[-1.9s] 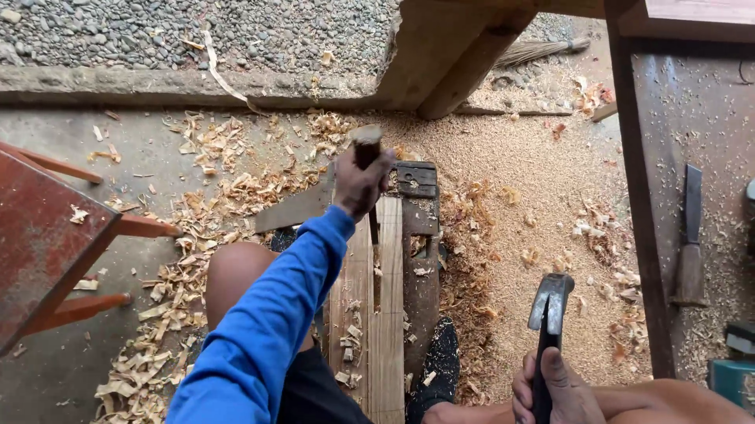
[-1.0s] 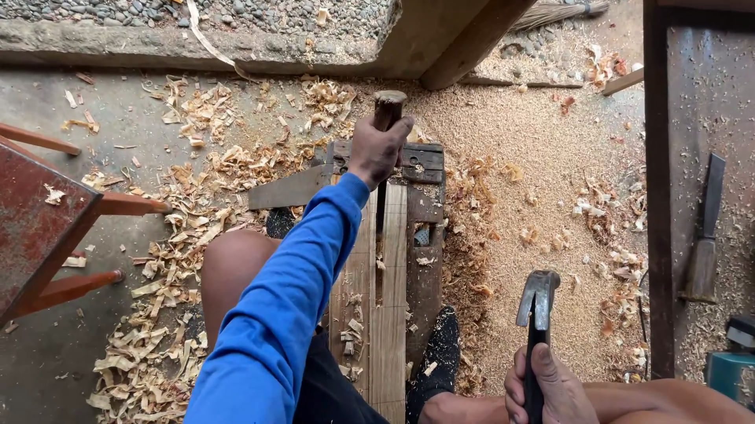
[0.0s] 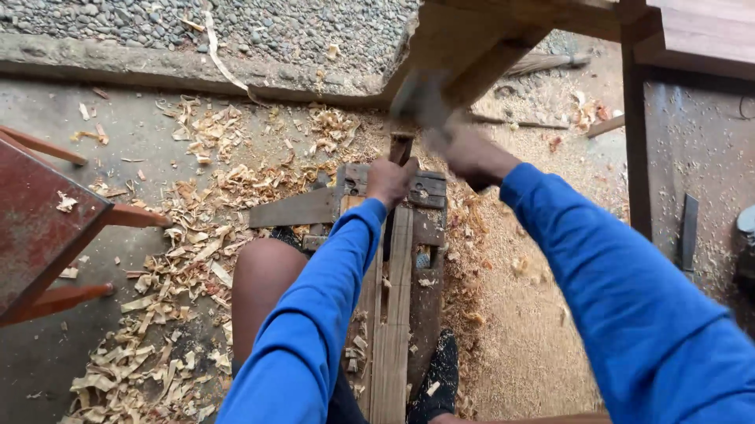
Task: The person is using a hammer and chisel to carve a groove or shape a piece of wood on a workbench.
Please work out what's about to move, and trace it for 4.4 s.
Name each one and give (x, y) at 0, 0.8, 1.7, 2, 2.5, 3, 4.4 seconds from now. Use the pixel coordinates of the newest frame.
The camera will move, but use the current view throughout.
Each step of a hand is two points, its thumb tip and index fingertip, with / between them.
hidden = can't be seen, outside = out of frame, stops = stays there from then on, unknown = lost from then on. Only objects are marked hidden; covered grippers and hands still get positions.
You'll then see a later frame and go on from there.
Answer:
wooden-handled chisel: (394, 188) (395, 197) (350, 273) (366, 299) (407, 243) (395, 211) (392, 207)
claw hammer with black handle: (446, 135) (480, 57) (657, 346) (646, 332) (654, 337) (621, 330) (476, 163)
left hand: (413, 163)/(404, 174) (417, 168)/(406, 186) (391, 294)/(389, 269) (381, 319)/(389, 308) (431, 232)/(410, 185) (428, 191)/(421, 190) (418, 179)/(408, 181)
right hand: (440, 130)/(460, 128) (462, 103)/(468, 98) (615, 387)/(639, 364) (610, 376)/(634, 363) (611, 373)/(635, 359) (583, 362)/(609, 350) (475, 172)/(483, 179)

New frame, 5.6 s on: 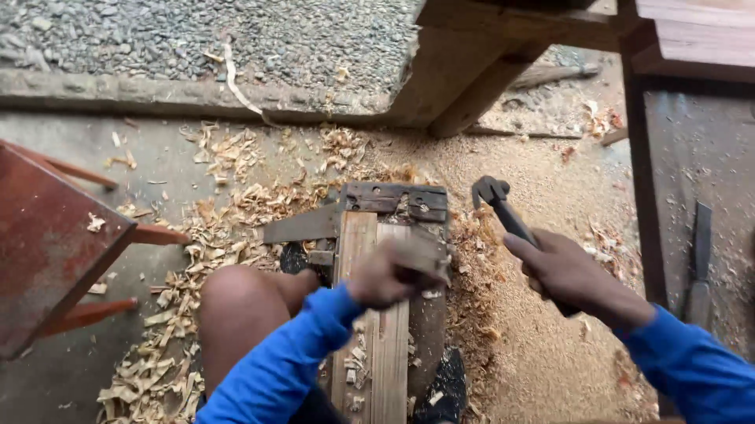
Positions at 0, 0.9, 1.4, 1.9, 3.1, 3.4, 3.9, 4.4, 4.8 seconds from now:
wooden-handled chisel: (403, 265) (392, 340) (391, 343) (396, 341) (393, 337) (396, 306) (389, 334) (391, 326) (388, 217)
claw hammer with black handle: (519, 236) (524, 387) outside outside outside (428, 392) outside (448, 423) (459, 381)
left hand: (432, 275)/(426, 269) (398, 366)/(418, 371) (419, 376)/(408, 369) (424, 367)/(411, 363) (417, 354)/(410, 348) (412, 306)/(408, 304) (409, 369)/(405, 360) (416, 363)/(405, 352) (413, 210)/(402, 212)
right hand: (504, 239)/(521, 264) (519, 402)/(511, 405) outside outside (438, 398)/(449, 386) (435, 413)/(449, 393) outside outside/(440, 418) (447, 413)/(462, 394)

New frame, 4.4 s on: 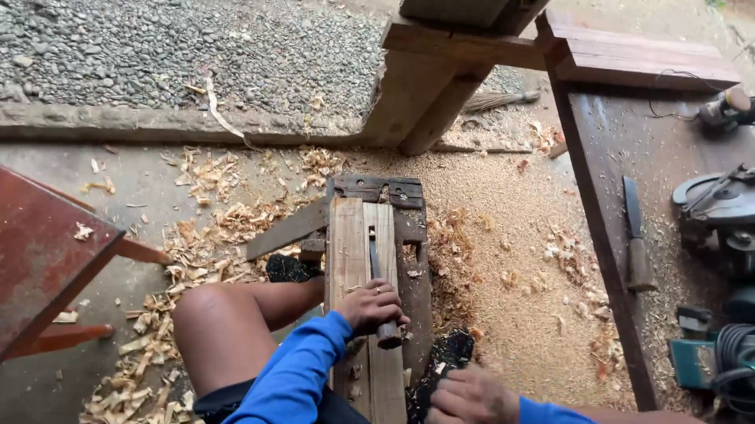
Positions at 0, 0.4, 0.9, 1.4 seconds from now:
wooden-handled chisel: (381, 294) (369, 199) (375, 216) (380, 223)
claw hammer with black handle: (443, 363) (447, 327) (476, 332) (524, 258)
left hand: (408, 325)/(396, 316) (389, 190)/(380, 193) (404, 197)/(386, 203) (406, 210)/(396, 204)
right hand: (438, 381)/(436, 367) (441, 356)/(452, 339) (458, 346)/(464, 339) (489, 280)/(481, 273)

